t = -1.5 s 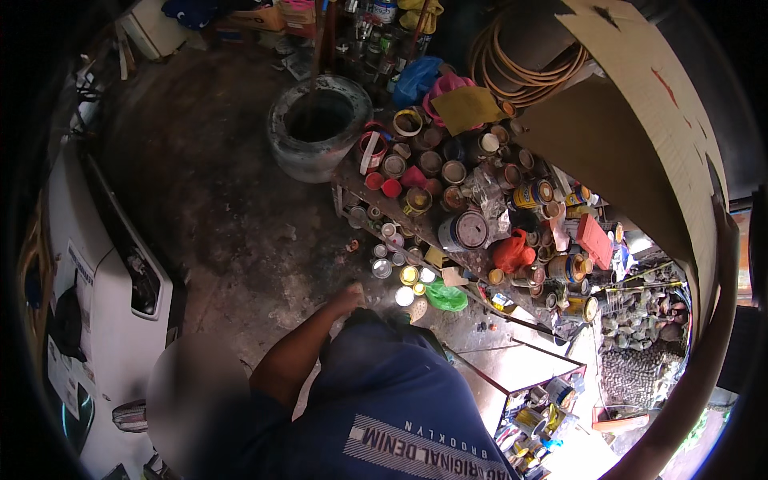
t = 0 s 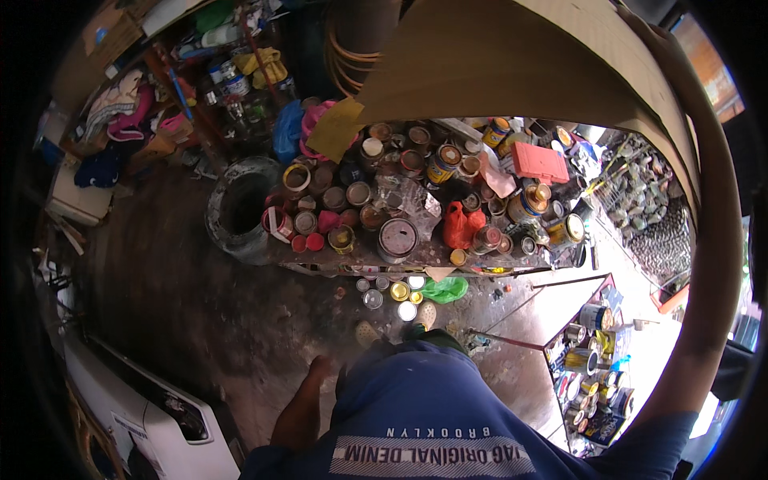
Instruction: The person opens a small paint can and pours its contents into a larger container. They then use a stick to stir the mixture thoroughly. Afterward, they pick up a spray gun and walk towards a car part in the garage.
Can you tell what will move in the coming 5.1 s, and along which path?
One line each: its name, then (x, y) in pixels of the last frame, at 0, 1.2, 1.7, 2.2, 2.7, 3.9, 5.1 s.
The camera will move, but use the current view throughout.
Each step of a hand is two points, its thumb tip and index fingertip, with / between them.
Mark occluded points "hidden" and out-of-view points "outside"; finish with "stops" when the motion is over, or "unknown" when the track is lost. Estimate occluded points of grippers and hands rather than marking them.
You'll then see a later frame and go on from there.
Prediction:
cardboard sheets with oval cutout: (540, 66) (475, 182) (487, 182) (498, 164) stops
small can of black paint: hidden hidden hidden (583, 434) (583, 434) hidden (582, 415)
small round paint can lid: hidden hidden hidden (584, 434) (584, 434) hidden (584, 413)
left hand: (333, 355)/(332, 359) (373, 233)/(374, 236) (364, 236)/(368, 243) (415, 310)/(414, 312) (480, 385)/(487, 385) (554, 415)/(552, 421) (581, 429)/(595, 405)
right hand: (623, 17)/(630, 42) (485, 173)/(496, 164) (471, 319)/(481, 304) (477, 399)/(486, 390) (509, 436)/(517, 429) (579, 420)/(594, 412) (608, 410)/(608, 410)

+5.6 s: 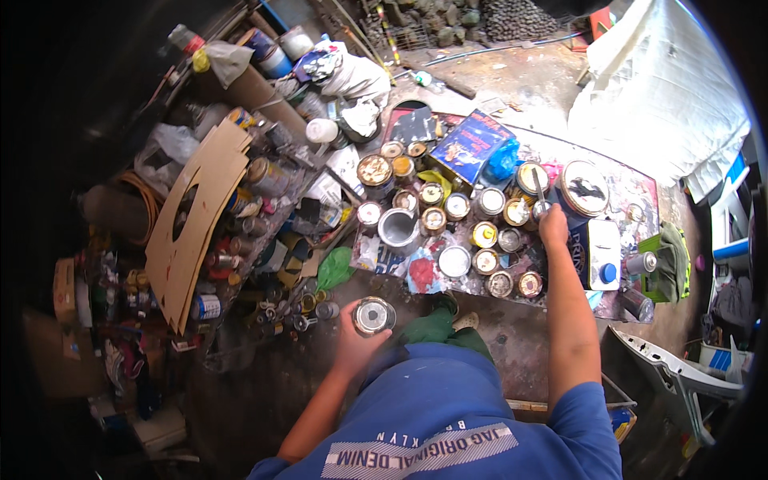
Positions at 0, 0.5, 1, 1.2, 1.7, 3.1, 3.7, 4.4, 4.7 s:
small can of black paint: (373, 318) (368, 306) (369, 260) (368, 255) (364, 255) stops
small round paint can lid: (372, 316) (354, 301) (371, 258) (371, 254) (367, 255) (367, 251) (368, 251) (367, 249) (359, 245)
flat metal prying tool: (539, 190) (546, 266) (403, 284) (392, 267) (378, 254) (371, 261) (370, 268) (371, 260) (368, 260)
left hand: (387, 333)/(359, 303) (364, 317)/(354, 294) (366, 273)/(368, 243) (358, 268)/(370, 240) (366, 269)/(362, 241) (366, 263)/(362, 240) (365, 263)/(360, 240) (367, 259)/(361, 239) (361, 254)/(356, 237)
right hand: (543, 213)/(550, 212) (562, 254)/(559, 256) (405, 295)/(405, 298) (388, 280)/(389, 283) (380, 267)/(382, 270) (374, 267)/(375, 268) stops

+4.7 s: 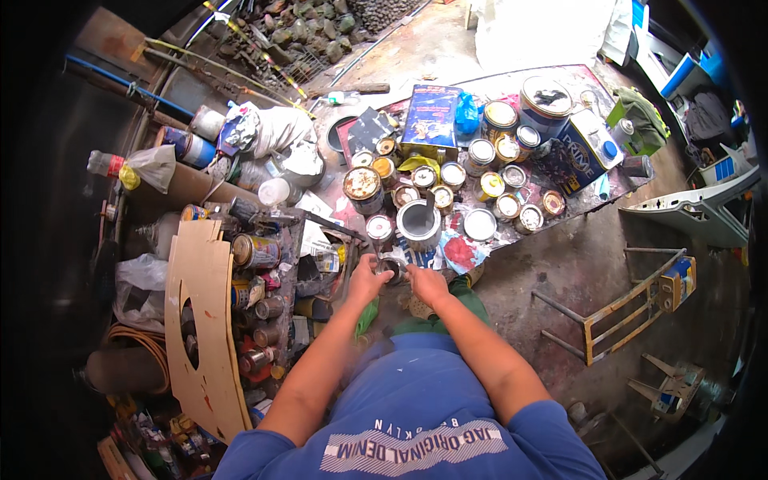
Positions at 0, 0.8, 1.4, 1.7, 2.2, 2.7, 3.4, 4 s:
small round paint can lid: (383, 266) (375, 274) (369, 280) (381, 280) (385, 278) (389, 283) (441, 279) (446, 277)
flat metal prying tool: (406, 271) (518, 261) (559, 204) stops
left hand: (391, 272)/(375, 261) (364, 275)/(364, 276) (357, 289)/(359, 287) (365, 287)/(366, 288) (370, 291)/(376, 289) (376, 296)/(385, 294) (414, 283)/(387, 262) (415, 278)/(385, 262)
right hand: (408, 276)/(411, 275) (525, 235)/(525, 235) (571, 225)/(571, 223) (573, 238)/(571, 240) (407, 283)/(402, 285) (403, 283)/(398, 284) (457, 284)/(454, 284) (463, 281)/(457, 282)

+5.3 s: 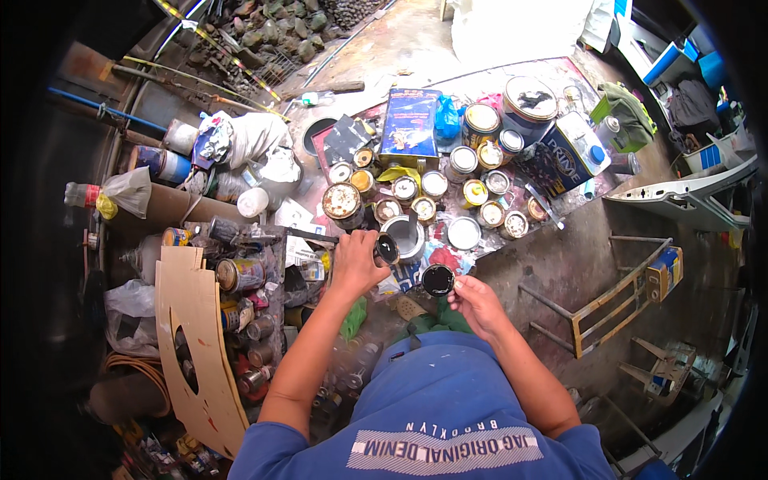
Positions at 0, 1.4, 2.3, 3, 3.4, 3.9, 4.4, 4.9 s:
small round paint can lid: (437, 281) (436, 276) hidden (437, 277) (437, 276) (437, 275) (434, 258) (416, 234)

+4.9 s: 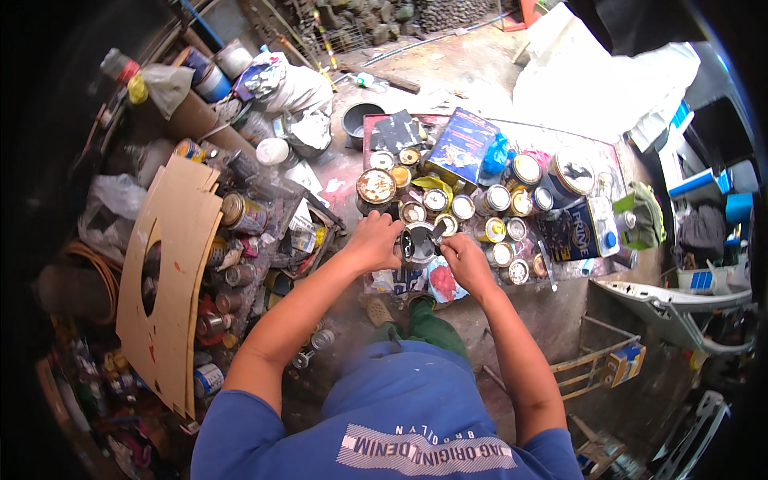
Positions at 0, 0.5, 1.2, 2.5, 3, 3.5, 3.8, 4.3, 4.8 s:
left hand: (393, 254)/(397, 232) (393, 255)/(398, 229) (396, 252)/(400, 225) (400, 245)/(400, 217) (398, 256)/(387, 222) (396, 266)/(381, 232) (398, 270)/(386, 237) (403, 275)/(388, 237) (409, 274)/(396, 241)

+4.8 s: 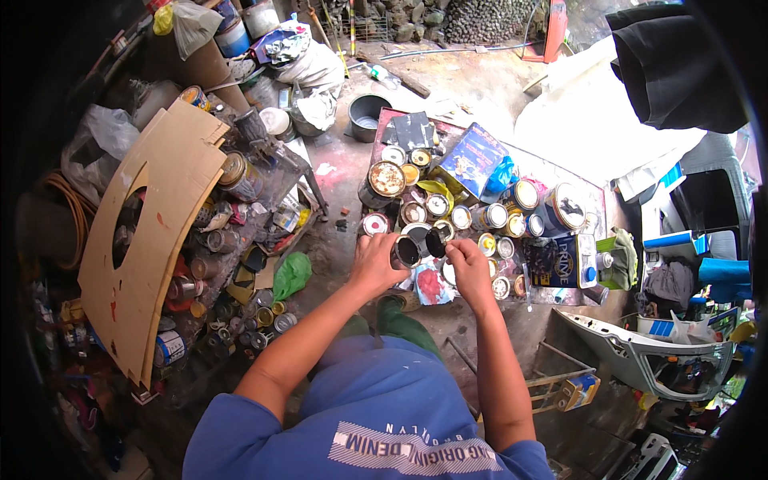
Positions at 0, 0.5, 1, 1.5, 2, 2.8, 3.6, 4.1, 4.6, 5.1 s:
small can of black paint: (402, 252) (405, 259) (405, 267) (403, 277) (411, 293) (394, 304) (522, 250) (515, 252) (526, 251) (527, 249)
small round paint can lid: (436, 244) (411, 256) (409, 266) (405, 275) (413, 301) (394, 306) (526, 248) (518, 248) (530, 248) (528, 248)
left hand: (405, 272)/(398, 237) (416, 279)/(405, 239) (413, 285)/(403, 245) (415, 293)/(400, 252) (408, 318)/(391, 261) (382, 302)/(379, 284) (400, 313)/(402, 301) (397, 316)/(401, 312) (390, 291)/(367, 272) (422, 271)/(396, 229)
right hand: (450, 249)/(448, 249) (421, 280)/(422, 276) (417, 288)/(417, 279) (423, 284)/(448, 266) (410, 299)/(440, 271) (388, 311)/(423, 286) (515, 252)/(528, 246) (514, 249)/(523, 251) (521, 257)/(535, 248) (431, 239)/(440, 235)

